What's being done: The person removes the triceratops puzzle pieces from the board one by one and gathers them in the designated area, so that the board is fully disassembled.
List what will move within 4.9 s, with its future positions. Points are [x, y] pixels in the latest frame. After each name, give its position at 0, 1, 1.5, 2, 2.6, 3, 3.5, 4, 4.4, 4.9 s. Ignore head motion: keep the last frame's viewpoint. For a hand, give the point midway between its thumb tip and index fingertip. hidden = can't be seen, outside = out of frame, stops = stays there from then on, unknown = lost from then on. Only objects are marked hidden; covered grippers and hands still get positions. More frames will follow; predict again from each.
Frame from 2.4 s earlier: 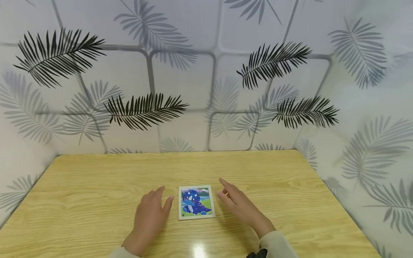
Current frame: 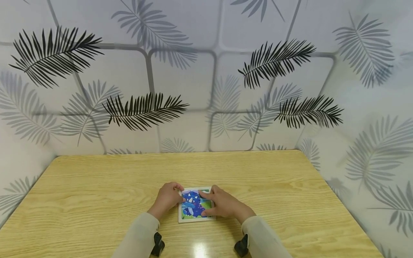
blue and lilac corner puzzle piece: [187, 195] [186, 195] [185, 194] [173, 193] [153, 197] [145, 199] stops
left hand: [187, 190] [185, 187] [184, 187] [173, 185] [155, 189] [148, 191] stops

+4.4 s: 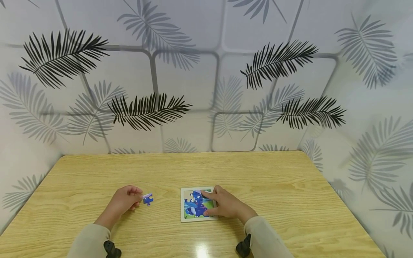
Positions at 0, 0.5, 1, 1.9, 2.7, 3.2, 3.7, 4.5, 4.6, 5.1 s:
left hand: [149, 190] [151, 190] [166, 187] [194, 188] stops

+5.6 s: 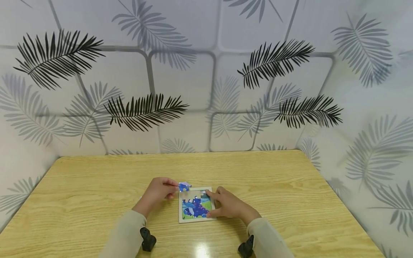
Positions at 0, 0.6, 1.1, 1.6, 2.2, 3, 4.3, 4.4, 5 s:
blue dinosaur head puzzle piece: [185, 187] [166, 189] [161, 195] stops
left hand: [182, 183] [164, 185] [160, 190] [159, 190] [163, 189] [196, 190] [204, 189] stops

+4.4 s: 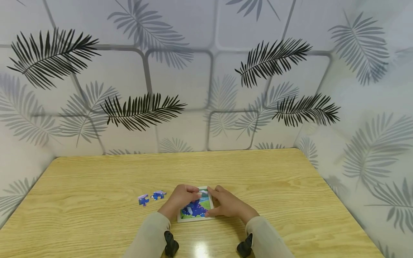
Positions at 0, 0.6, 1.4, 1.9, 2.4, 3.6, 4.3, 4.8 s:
mountain scenery corner puzzle piece: [203, 193] [203, 193] [203, 193] [204, 193] [204, 192] [163, 196] [144, 214] [144, 216]
left hand: [202, 188] [202, 188] [202, 187] [203, 186] [202, 187] [165, 191] [146, 208] [144, 209]

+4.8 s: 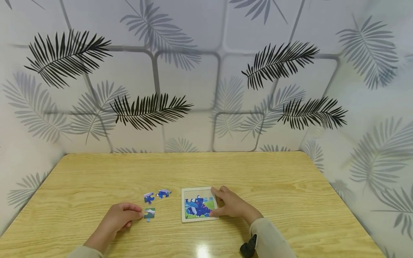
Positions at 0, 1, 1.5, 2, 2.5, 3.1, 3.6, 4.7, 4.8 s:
left hand: [149, 207] [164, 193] [183, 192] [191, 195] stops

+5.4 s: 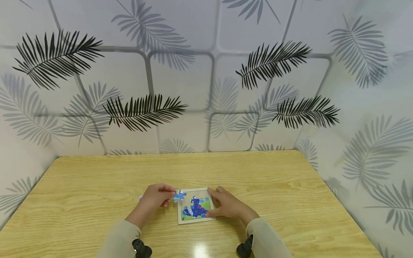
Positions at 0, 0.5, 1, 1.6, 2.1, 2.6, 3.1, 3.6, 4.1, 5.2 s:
light blue edge puzzle piece: [179, 196] [164, 200] [161, 205] [161, 206] [161, 208] [161, 208] [161, 208] hidden hidden hidden
left hand: [179, 187] [166, 190] [162, 196] [162, 197] [162, 197] [163, 196] [171, 194] [188, 194] [190, 197] unknown

